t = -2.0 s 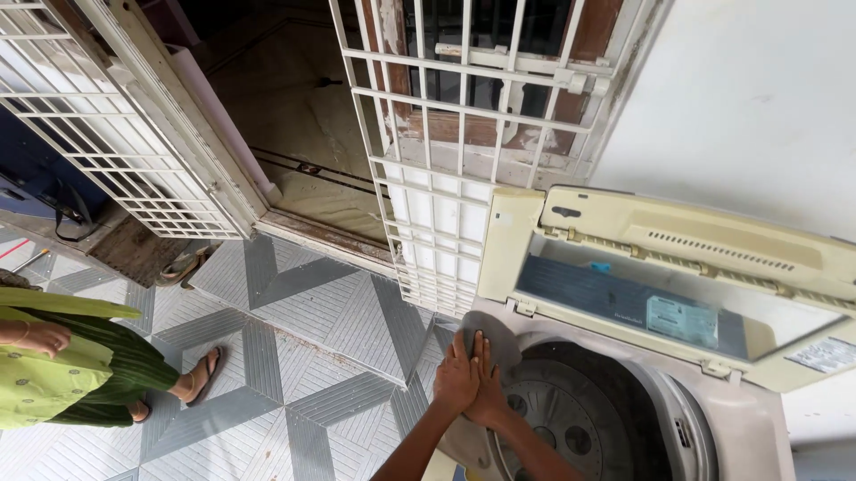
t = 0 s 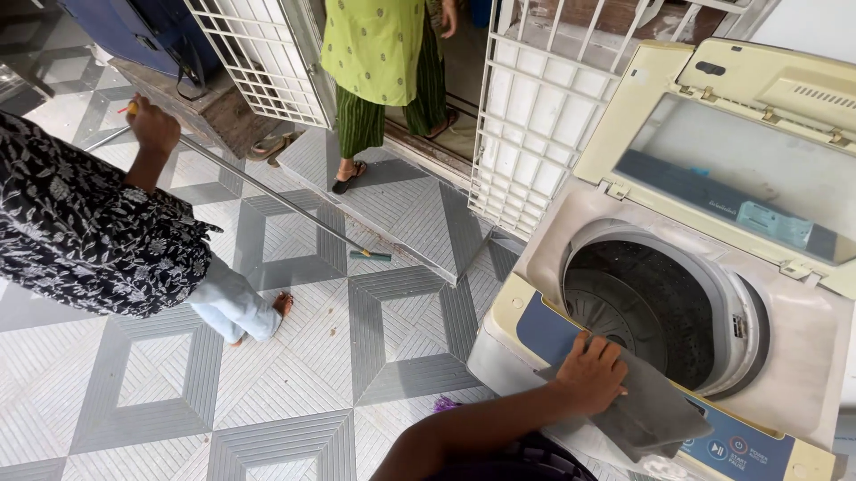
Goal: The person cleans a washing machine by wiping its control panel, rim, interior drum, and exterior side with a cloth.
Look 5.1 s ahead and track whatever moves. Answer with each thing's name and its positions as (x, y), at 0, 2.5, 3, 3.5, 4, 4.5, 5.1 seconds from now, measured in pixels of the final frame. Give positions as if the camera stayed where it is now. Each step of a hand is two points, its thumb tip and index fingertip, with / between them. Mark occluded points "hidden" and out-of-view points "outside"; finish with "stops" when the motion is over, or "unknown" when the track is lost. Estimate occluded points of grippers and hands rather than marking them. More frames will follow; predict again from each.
grey cloth: (642, 406) (555, 277) (558, 303) (556, 315) (610, 362) (631, 366) (542, 299)
left hand: (634, 399)/(619, 366) (547, 256)/(518, 235) (558, 292)/(533, 254) (556, 300)/(540, 261) (607, 334)/(588, 294) (626, 373)/(624, 333) (544, 307)/(536, 274)

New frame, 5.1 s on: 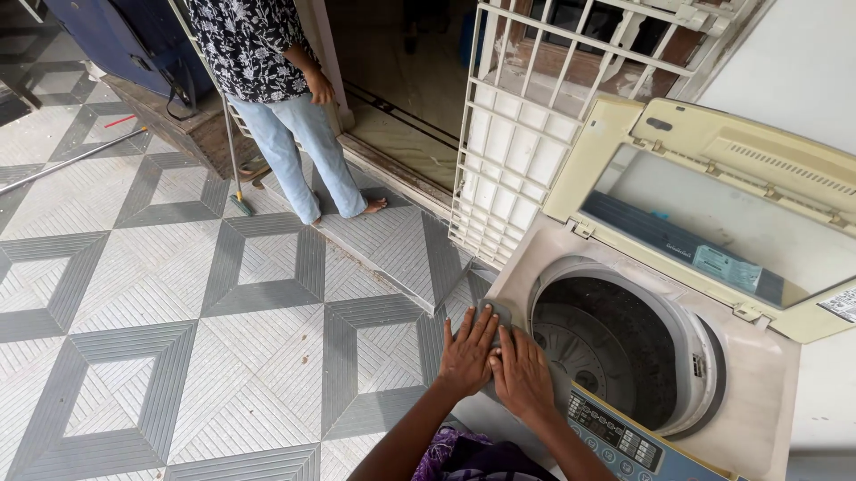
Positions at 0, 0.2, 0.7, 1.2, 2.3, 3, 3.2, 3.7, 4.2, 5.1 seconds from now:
grey cloth: (498, 341) (502, 347) (528, 377) outside (534, 381) (509, 358) (535, 381) (640, 474) outside (500, 353)
left hand: (500, 349)/(493, 315) (502, 350)/(490, 315) (526, 379)/(518, 340) (672, 476)/(654, 426) (529, 379)/(519, 344) (508, 355)/(496, 321) (529, 382)/(518, 345) (632, 470)/(617, 423) outside (500, 358)/(495, 324)
right hand: (493, 357)/(505, 328) (497, 360)/(513, 330) (527, 380)/(543, 352) (675, 473)/(680, 441) (529, 390)/(536, 355) (509, 368)/(516, 338) (530, 395)/(534, 362) outside/(636, 447) outside (498, 369)/(512, 340)

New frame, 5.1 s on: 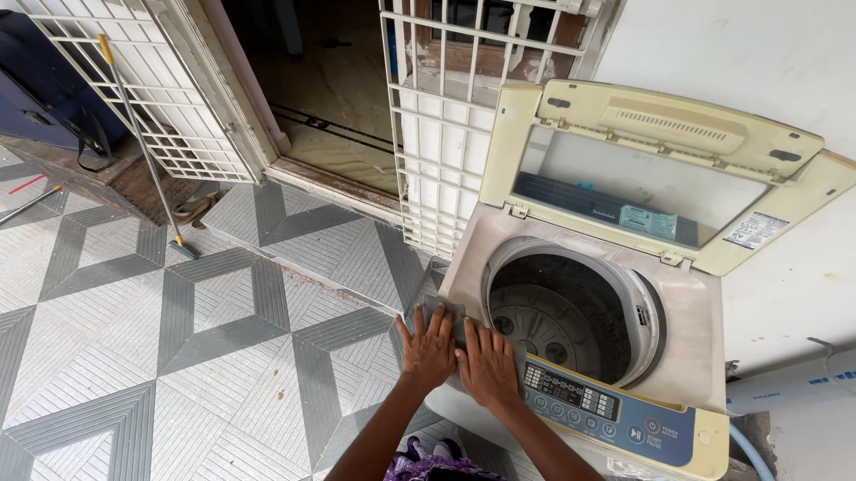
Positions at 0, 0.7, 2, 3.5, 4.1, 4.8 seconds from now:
grey cloth: (457, 337) (543, 392) (523, 393) (456, 343) (452, 337) (472, 365)
left hand: (458, 341)/(449, 310) (539, 369)/(526, 354) (513, 392)/(502, 353) (467, 298)/(446, 272) (462, 296)/(444, 271) (500, 377)/(490, 343)
right hand: (458, 352)/(467, 322) (545, 389)/(550, 364) (505, 429)/(522, 383) (450, 330)/(453, 311) (447, 323)/(449, 302) (486, 392)/(504, 353)

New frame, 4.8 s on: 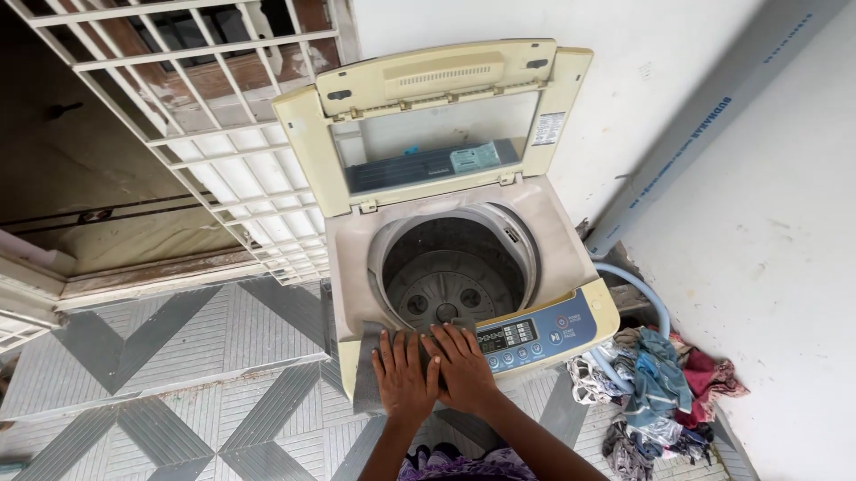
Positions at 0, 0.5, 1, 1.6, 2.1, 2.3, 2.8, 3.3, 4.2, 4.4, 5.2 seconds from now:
grey cloth: (408, 363) (567, 322) (559, 257) (532, 208) (547, 249) (564, 264) (541, 322) (418, 364) (459, 345) (418, 346) (484, 346)
left hand: (436, 357)/(412, 333) (601, 309)/(570, 288) (584, 254)/(549, 251) (573, 204)/(536, 185) (610, 287)/(561, 257) (610, 314)/(577, 279) (525, 332)/(527, 320) (418, 370)/(403, 352) (411, 321)/(391, 307) (394, 317)/(380, 311) (390, 314)/(386, 316)
right hand: (432, 377)/(428, 335) (568, 329)/(579, 288) (553, 262)/(571, 223) (532, 189)/(536, 179) (547, 233)/(558, 227) (560, 254)/(577, 242) (542, 315)/(541, 304) (427, 364)/(432, 350) (464, 331)/(468, 335) (410, 343)/(409, 345) (382, 342)/(384, 355)

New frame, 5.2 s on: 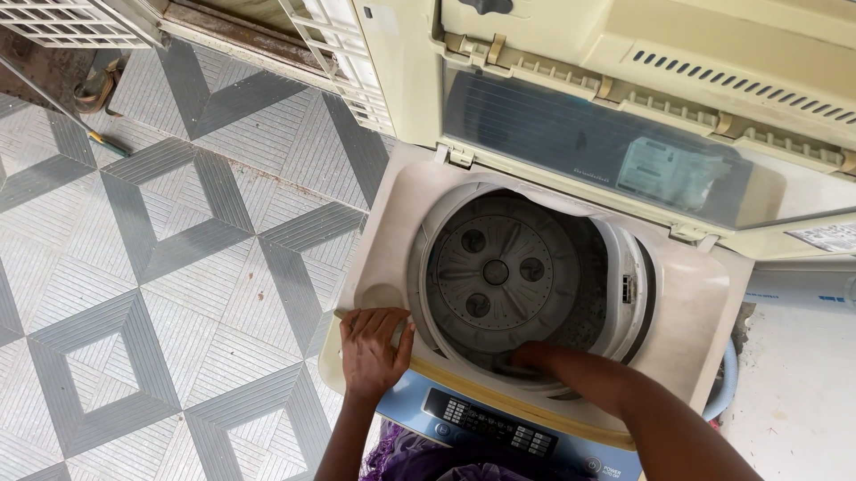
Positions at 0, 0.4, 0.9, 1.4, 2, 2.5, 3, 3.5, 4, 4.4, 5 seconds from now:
grey cloth: (510, 363) (427, 287) (472, 362) (549, 396) (512, 365) (465, 282) (502, 223) (510, 216) (440, 310) (571, 230) (574, 215)
left hand: (409, 322)/(405, 318) (398, 334)/(395, 329) (457, 329)/(451, 310) (560, 290)/(560, 271) (568, 250)/(560, 226) (497, 216)/(491, 200) (483, 203)/(484, 198) (484, 209)/(483, 200) (482, 202)/(482, 195) (491, 207)/(490, 200) (564, 245)/(545, 251)
right hand: (403, 292)/(402, 296) (406, 284)/(403, 292) (454, 361)/(452, 354) (475, 336)/(472, 334) (492, 353)/(488, 342) (459, 270)/(459, 263) (471, 223)/(464, 225) (493, 215)/(492, 220) (438, 306)/(444, 318) (584, 224)/(578, 212) (568, 224)/(574, 236)

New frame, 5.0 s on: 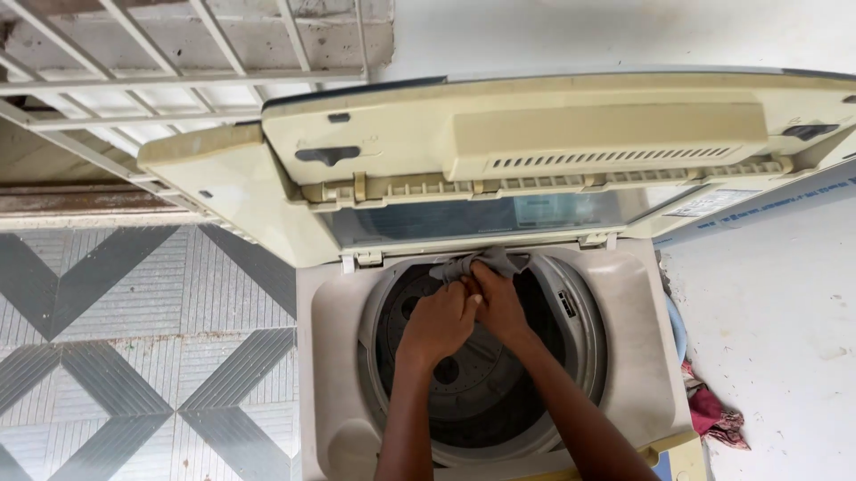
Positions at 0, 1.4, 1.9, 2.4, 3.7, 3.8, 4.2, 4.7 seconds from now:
grey cloth: (479, 265) (478, 260) (495, 253) (449, 272) (476, 259) (541, 252) (575, 345) (548, 330)
left hand: (480, 299)/(468, 308) (425, 278)/(419, 282) (454, 284)/(445, 288) (419, 275)/(412, 278) (409, 289)/(387, 280) (408, 288)/(391, 274) (409, 285)/(391, 271) (404, 282)/(387, 268)
right hand: (477, 272)/(487, 281) (487, 272)/(496, 256) (504, 258)/(507, 250) (471, 269)/(471, 255) (489, 265)/(483, 256) (540, 264)/(534, 257) (586, 367)/(577, 350) (562, 362)/(545, 344)

